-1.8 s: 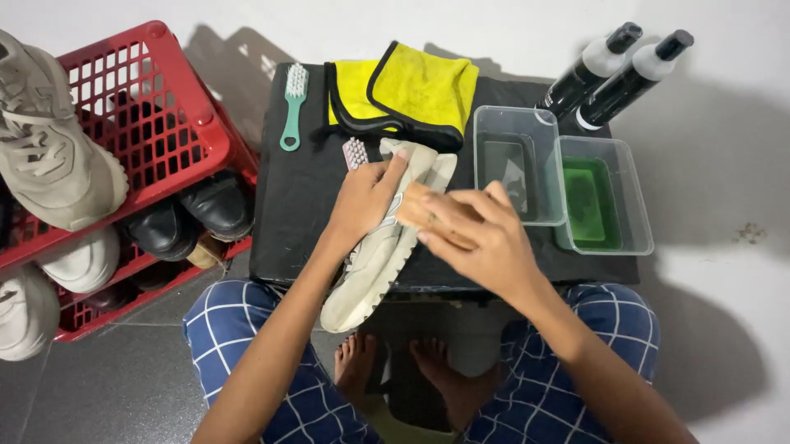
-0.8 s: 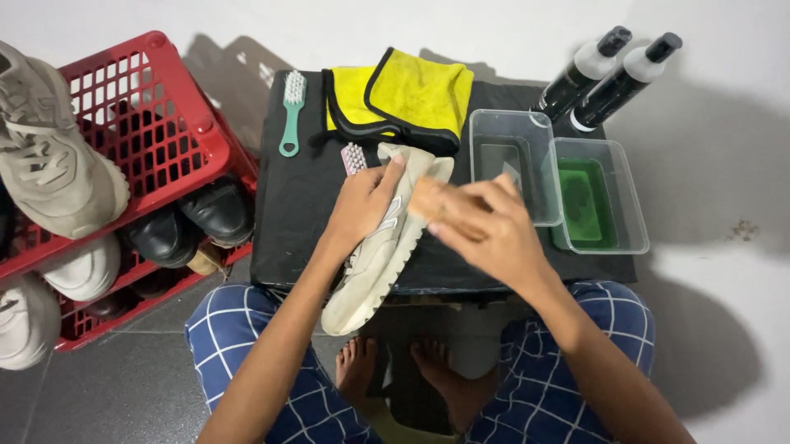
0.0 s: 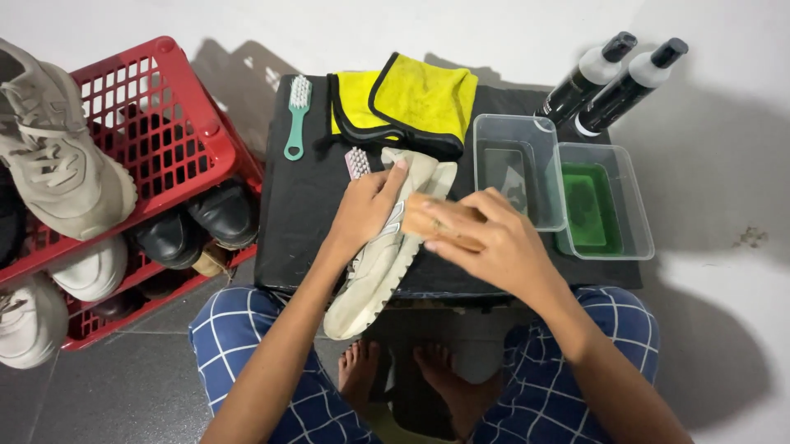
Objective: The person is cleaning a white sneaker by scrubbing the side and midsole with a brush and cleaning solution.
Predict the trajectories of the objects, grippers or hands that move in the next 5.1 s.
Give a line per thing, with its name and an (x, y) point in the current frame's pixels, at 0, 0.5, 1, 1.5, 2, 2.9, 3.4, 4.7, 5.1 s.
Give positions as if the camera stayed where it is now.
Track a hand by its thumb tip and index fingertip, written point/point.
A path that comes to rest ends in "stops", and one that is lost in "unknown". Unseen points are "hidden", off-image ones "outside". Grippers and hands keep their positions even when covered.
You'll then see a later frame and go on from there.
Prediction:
wooden scrub brush: (439, 223) (442, 220) (445, 218) (450, 214) (443, 201) (444, 217) (455, 190) (438, 225) (452, 214)
right hand: (432, 244)/(427, 214) (429, 240)/(425, 207) (431, 239)/(438, 219) (434, 236)/(440, 212) (428, 213)/(428, 180) (430, 238)/(433, 218) (437, 209)/(450, 192) (424, 244)/(425, 224) (440, 231)/(440, 201)

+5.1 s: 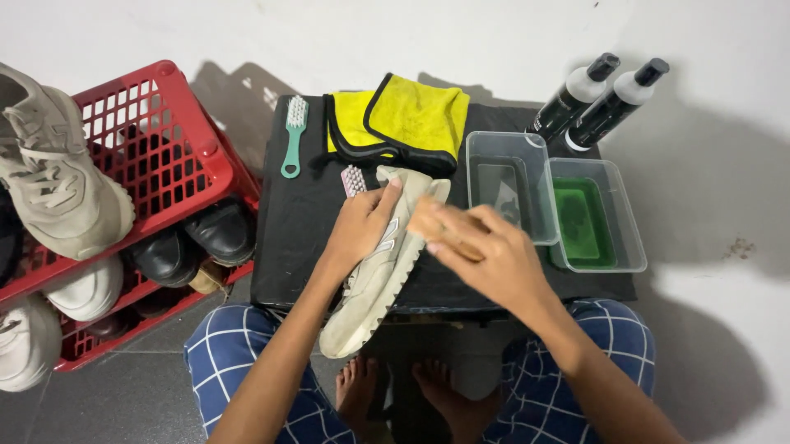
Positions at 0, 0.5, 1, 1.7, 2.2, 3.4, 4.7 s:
wooden scrub brush: (446, 229) (441, 233) (454, 217) (435, 244) (439, 240) (440, 237) (450, 218)
right hand: (434, 246)/(433, 217) (430, 251)/(430, 225) (444, 233)/(443, 203) (425, 266)/(420, 237) (427, 260)/(426, 240) (427, 258)/(429, 228) (441, 239)/(438, 206)

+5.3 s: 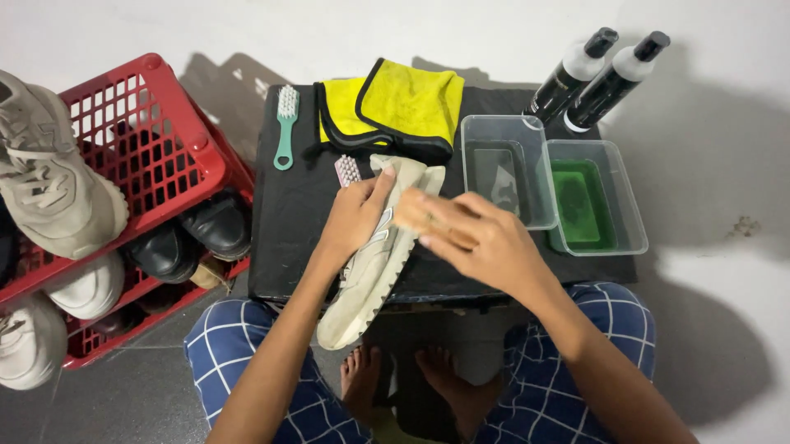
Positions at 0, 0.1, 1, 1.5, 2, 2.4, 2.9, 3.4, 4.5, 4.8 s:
wooden scrub brush: (432, 220) (442, 204) (419, 253) (443, 219) (442, 232) (444, 226) (440, 234) (440, 225) (427, 248) (432, 248)
right hand: (425, 242)/(418, 208) (434, 221)/(433, 183) (409, 277)/(397, 243) (436, 245)/(432, 210) (435, 257)/(424, 220) (438, 248)/(432, 214) (435, 256)/(425, 221) (432, 251)/(425, 212) (423, 272)/(408, 236) (427, 272)/(415, 239)

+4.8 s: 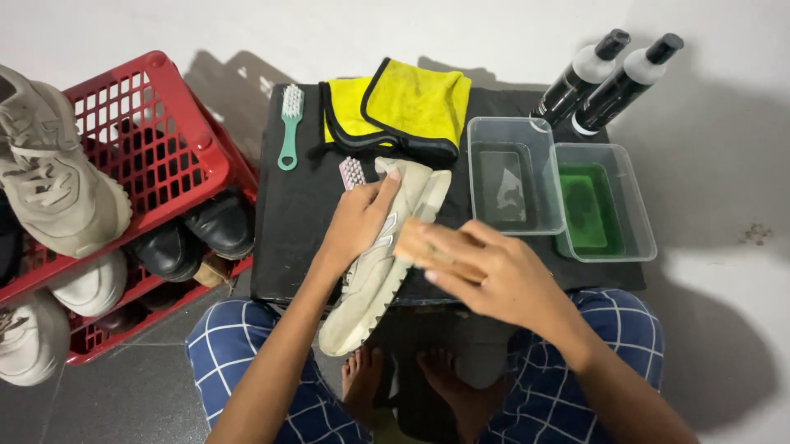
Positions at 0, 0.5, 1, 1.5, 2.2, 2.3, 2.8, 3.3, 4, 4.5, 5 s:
wooden scrub brush: (437, 252) (441, 249) (443, 246) (435, 265) (455, 216) (459, 210) (454, 209) (432, 249) (449, 217) (436, 241) (429, 258)
right hand: (432, 276)/(420, 243) (437, 276)/(423, 235) (438, 270)/(425, 231) (429, 291)/(414, 257) (449, 239)/(441, 201) (448, 229)/(446, 192) (445, 233)/(443, 199) (423, 274)/(415, 243) (442, 237)/(437, 200) (431, 263)/(420, 229) (426, 284)/(409, 246)

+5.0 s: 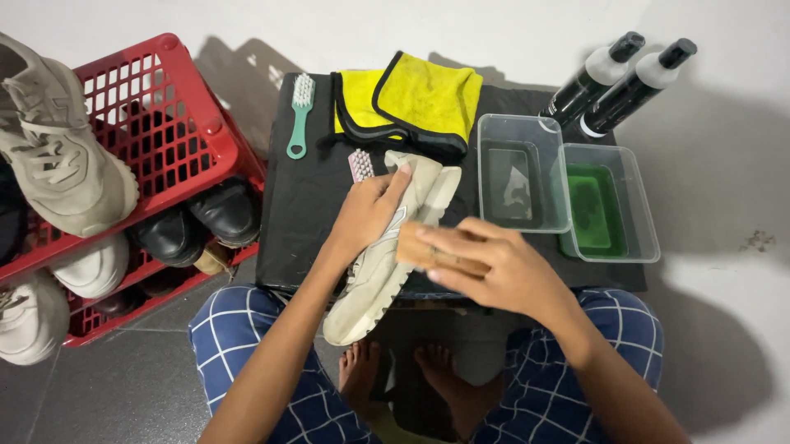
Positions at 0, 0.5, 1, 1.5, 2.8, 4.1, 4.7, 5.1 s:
off-white sneaker: (386, 250) (385, 250) (387, 250) (387, 250) (385, 250) (387, 249) (388, 241) (382, 229)
wooden scrub brush: (439, 250) (440, 252) (463, 204) (467, 196) (448, 230) (503, 174) (489, 201) (464, 242)
left hand: (405, 168)/(403, 209) (405, 170)/(406, 206) (403, 169)/(402, 209) (403, 170)/(402, 208) (404, 170)/(399, 210) (406, 172)/(396, 205) (406, 165)/(393, 191) (384, 169)/(367, 195)
right hand: (435, 276)/(419, 238) (432, 275)/(415, 240) (454, 225)/(453, 192) (461, 212)/(460, 176) (442, 249)/(434, 213) (489, 196)/(514, 146) (461, 234)/(476, 185) (441, 273)/(456, 231)

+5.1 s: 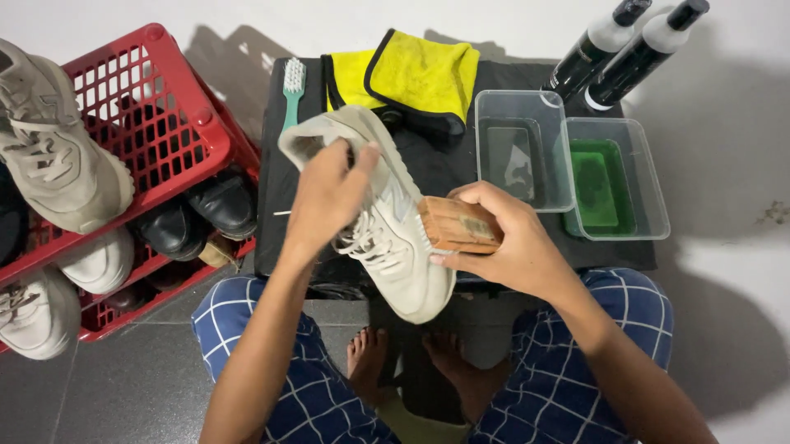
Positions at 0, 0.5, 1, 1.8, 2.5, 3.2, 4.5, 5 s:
off-white sneaker: (377, 216) (360, 164) (374, 159) (382, 166) (361, 161) (370, 179) (403, 191) (412, 195)
wooden scrub brush: (459, 226) (449, 236) (470, 204) (465, 168) (446, 169) (462, 182) (570, 141) (566, 149)
left hand: (375, 153)/(360, 182) (329, 115)/(329, 135) (319, 126)/(327, 139) (331, 149)/(341, 155) (339, 205)/(323, 190) (342, 169)/(309, 200) (384, 194)/(339, 219) (396, 203)/(410, 193)
right hand: (436, 259)/(450, 214) (449, 239)/(460, 209) (472, 182)/(475, 171) (460, 194)/(473, 148) (439, 194)/(449, 147) (442, 190)/(468, 165) (544, 159)/(574, 123) (539, 167)/(568, 128)

